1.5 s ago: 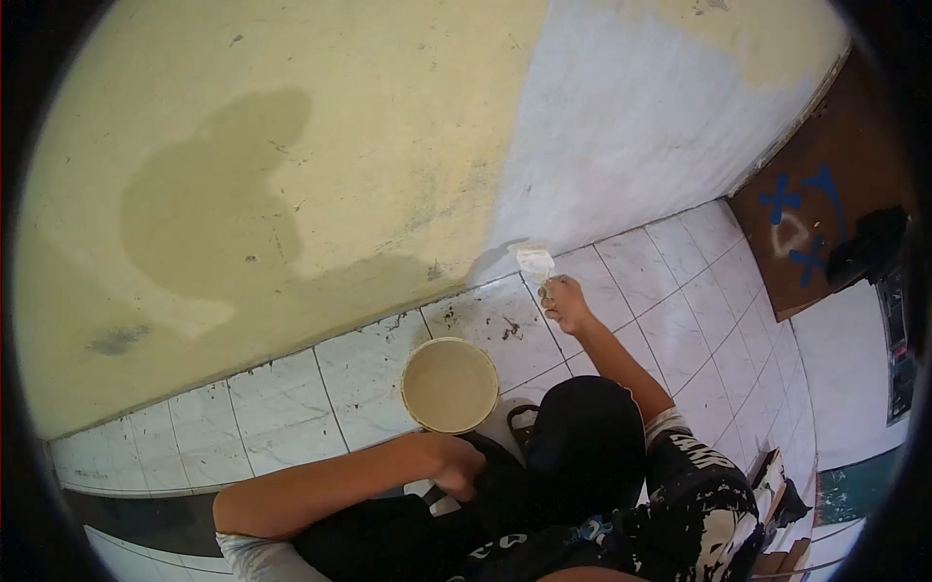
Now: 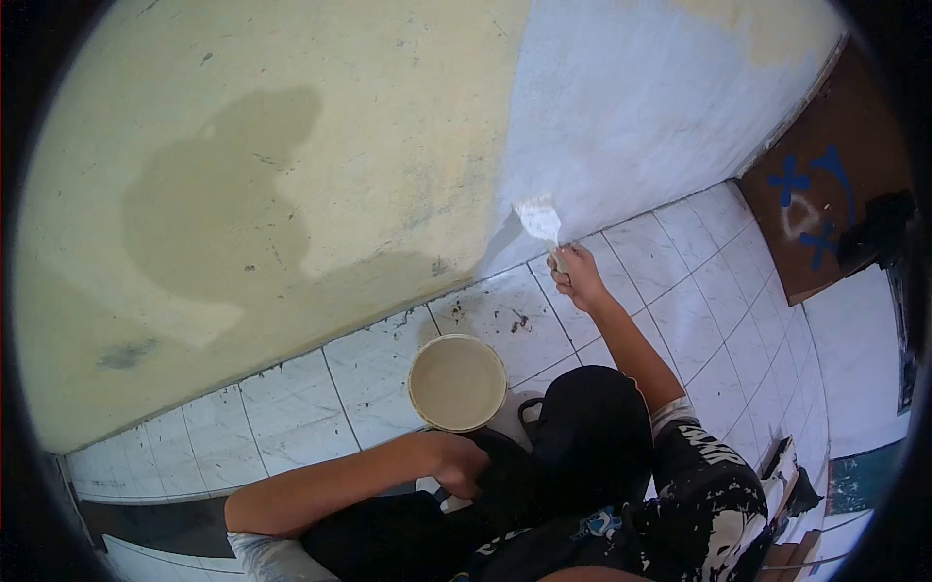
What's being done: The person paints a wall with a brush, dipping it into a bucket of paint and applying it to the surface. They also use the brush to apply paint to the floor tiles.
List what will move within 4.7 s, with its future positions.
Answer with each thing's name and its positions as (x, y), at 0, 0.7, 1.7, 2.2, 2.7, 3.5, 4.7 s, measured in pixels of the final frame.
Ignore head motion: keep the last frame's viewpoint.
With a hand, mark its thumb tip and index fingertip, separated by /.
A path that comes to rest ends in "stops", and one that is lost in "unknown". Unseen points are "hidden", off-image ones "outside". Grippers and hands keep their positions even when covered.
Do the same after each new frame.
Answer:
white paintbrush: (545, 228) (560, 172) (454, 390) (437, 383) (440, 391) (505, 371) (486, 300)
left hand: (478, 492)/(454, 484) (477, 498)/(454, 484) (461, 517)/(455, 512) (461, 520)/(454, 514) (457, 521)/(450, 515) (458, 497)/(449, 487) (442, 504)/(430, 501)
right hand: (556, 251)/(555, 252) (575, 202)/(569, 208) (479, 390)/(465, 384) (456, 393)/(448, 384) (463, 393)/(459, 387) (536, 358)/(535, 372) (494, 314)/(496, 318)

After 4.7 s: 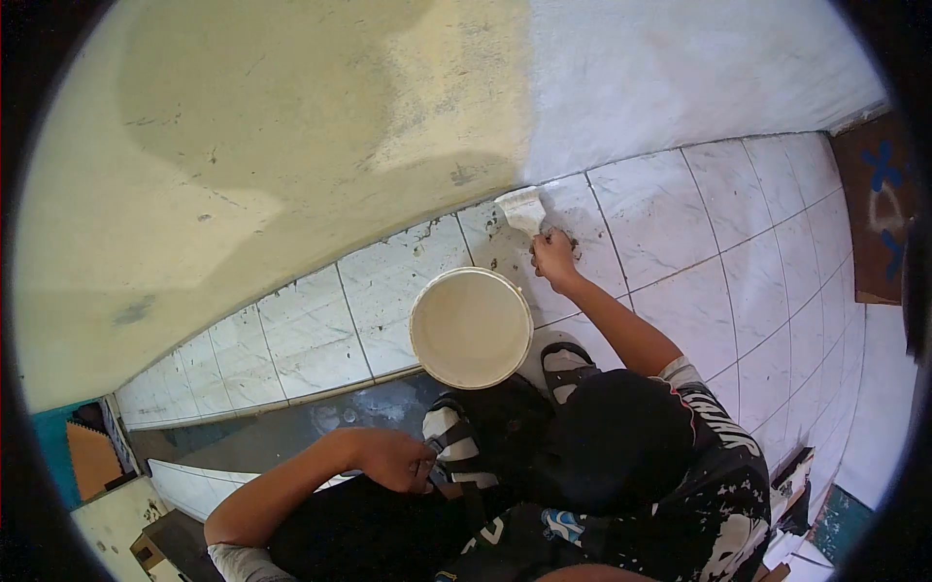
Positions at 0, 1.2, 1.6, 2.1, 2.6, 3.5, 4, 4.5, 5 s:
white paintbrush: (526, 217) (532, 218) (524, 216) (525, 196) (531, 151) (526, 143) (529, 169) (536, 144) (558, 91)
left hand: (422, 482)/(412, 474) (421, 482)/(419, 471) (428, 484)/(415, 473) (418, 475)/(421, 468) (419, 475)/(417, 470) (421, 482)/(425, 472) stops
right hand: (534, 236)/(536, 241) (540, 240)/(543, 245) (529, 233)/(531, 238) (531, 214)/(532, 222) (547, 194)/(549, 200) (547, 178)/(549, 184) (542, 198)/(543, 204) (555, 174)/(556, 183) (584, 141)/(584, 146)

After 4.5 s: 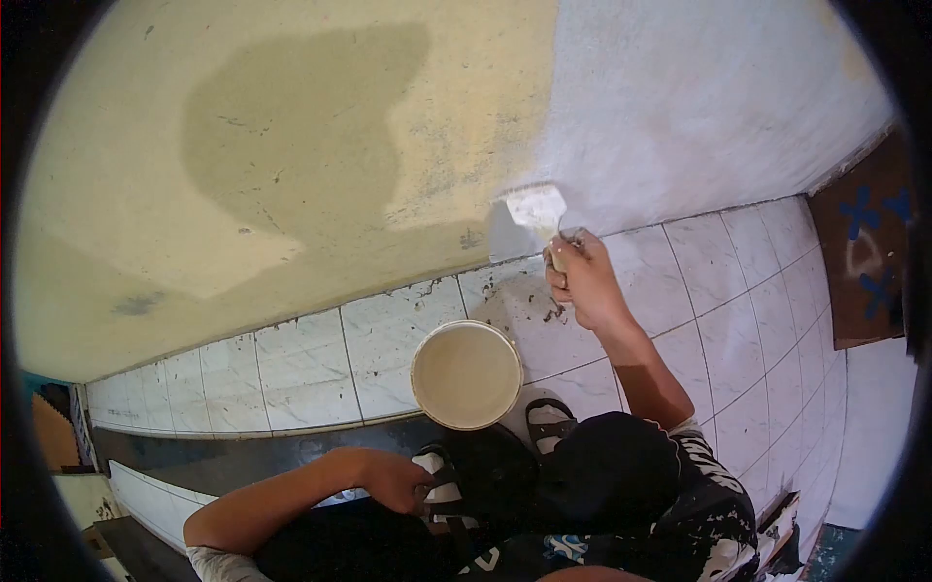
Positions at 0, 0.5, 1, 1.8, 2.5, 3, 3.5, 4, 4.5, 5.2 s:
white paintbrush: (540, 215) (562, 174) (536, 234) (523, 177) (559, 71) (542, 170) (543, 172) hidden (524, 162) hidden
left hand: (416, 504)/(423, 495) (421, 504)/(421, 493) (437, 510)/(439, 496) (425, 524)/(431, 503) (427, 522)/(437, 498) (429, 511)/(439, 494) (426, 517)/(436, 500) stops
right hand: (554, 241)/(554, 248) (578, 215)/(578, 219) (546, 255)/(547, 261) (537, 214)/(534, 221) (605, 103)/(597, 122) (560, 208)/(557, 216) (563, 191)/(557, 203) unknown

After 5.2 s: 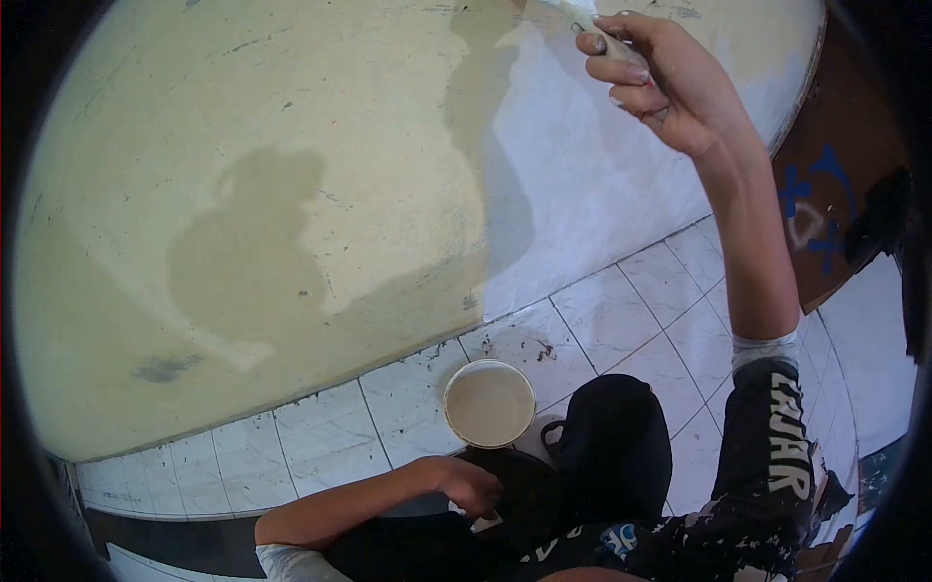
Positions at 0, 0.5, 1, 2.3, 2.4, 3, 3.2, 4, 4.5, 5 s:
white paintbrush: (585, 23) (516, 234) (550, 59) (566, 87) (567, 95) (538, 325) (541, 290) (520, 379) (509, 388) (451, 401)
white paint bucket: (489, 403) (489, 403) (489, 403) (489, 403) (489, 403) (489, 403) (489, 403) (489, 403) (488, 402) (440, 410)
left hand: (491, 518)/(486, 509) (487, 513)/(490, 504) (488, 512)/(485, 509) (492, 514)/(492, 502) (491, 513)/(491, 503) (497, 502)/(486, 499) (495, 504)/(488, 500) (455, 444)/(441, 443) (462, 428)/(455, 436) (406, 427)/(403, 435)
right hand: (592, 21)/(586, 42) (533, 254)/(533, 259) (576, 71)/(571, 84) (574, 92)/(568, 111) (571, 105)/(563, 122) (550, 336)/(550, 338) (569, 298)/(572, 298) (550, 385)/(547, 372) (536, 387)/(530, 371) (481, 405)/(468, 391)

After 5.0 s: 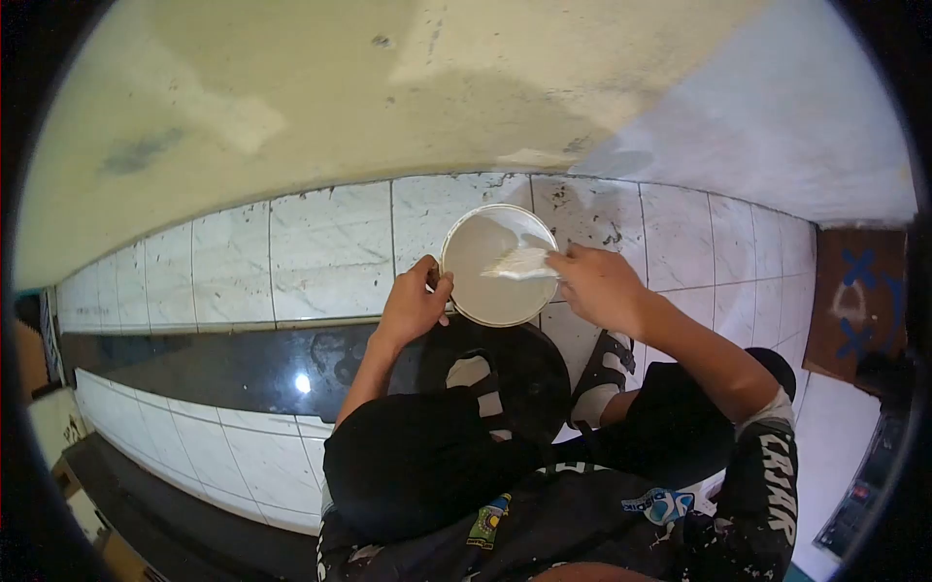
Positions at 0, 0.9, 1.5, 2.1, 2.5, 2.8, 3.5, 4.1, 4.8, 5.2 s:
white paintbrush: (526, 263) (444, 258) (441, 263) (455, 273) stops
white paint bucket: (499, 265) (450, 257) (439, 266) (425, 266) (429, 263) (438, 260) stops
left hand: (451, 276)/(441, 284) (400, 264)/(391, 274) (387, 277)/(378, 284) (368, 283)/(363, 294) (370, 281)/(365, 294) (374, 281)/(371, 292) (371, 282)/(369, 284) (369, 284)/(367, 287) (366, 284)/(359, 281) (364, 283)/(361, 282)
right hand: (566, 289)/(557, 262) (457, 266)/(455, 258) (447, 293)/(450, 285) (459, 219)/(446, 196) (663, 248)/(684, 260) (579, 235)/(599, 216) (535, 208)/(533, 194) (510, 236)/(511, 206) (628, 234)/(656, 218) (592, 266)/(613, 245)

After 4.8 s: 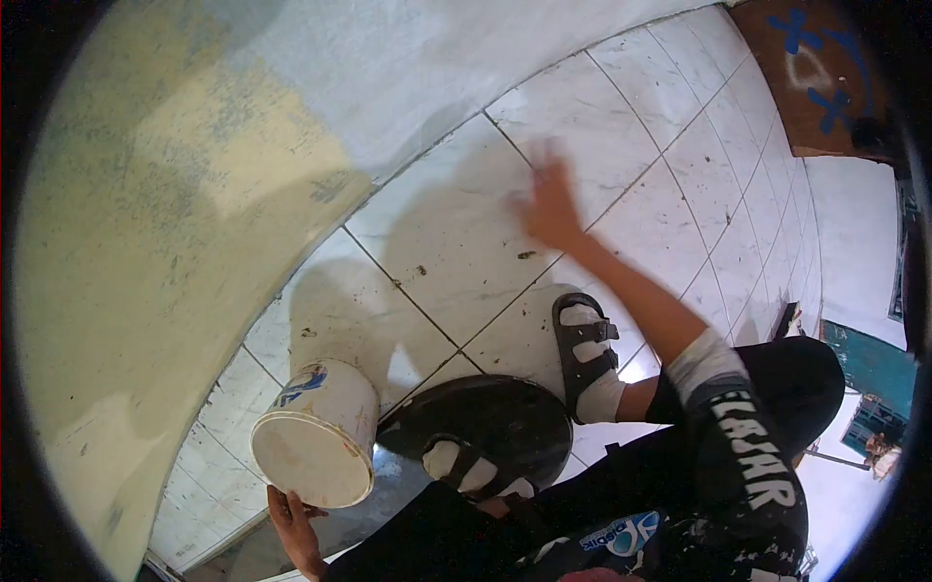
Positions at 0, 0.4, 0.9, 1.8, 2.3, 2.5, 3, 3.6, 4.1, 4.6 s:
white paintbrush: (333, 443) (333, 443) (333, 443) (333, 443) (333, 443) (333, 443) (348, 416) (340, 408) (348, 424) (359, 406)
white paint bucket: (317, 435) (318, 439) (305, 462) (294, 469) (297, 469) (305, 459) (330, 437) stops
left hand: (289, 490)/(286, 480) (287, 491)/(287, 483) (289, 494)/(293, 498) (289, 501)/(296, 506) (285, 500)/(291, 504) (289, 489)/(295, 491) (308, 464)/(309, 463) (394, 478)/(398, 475) (454, 469)/(444, 470) (457, 467)/(445, 469)
right hand: (508, 194)/(531, 147) (490, 264)/(498, 220) (447, 203)/(467, 159) (504, 211)/(511, 173) (427, 269)/(410, 261) (422, 291)/(403, 284) (370, 450)/(343, 442) (367, 454)/(354, 433) (381, 472)/(363, 445) (391, 451)/(381, 422)

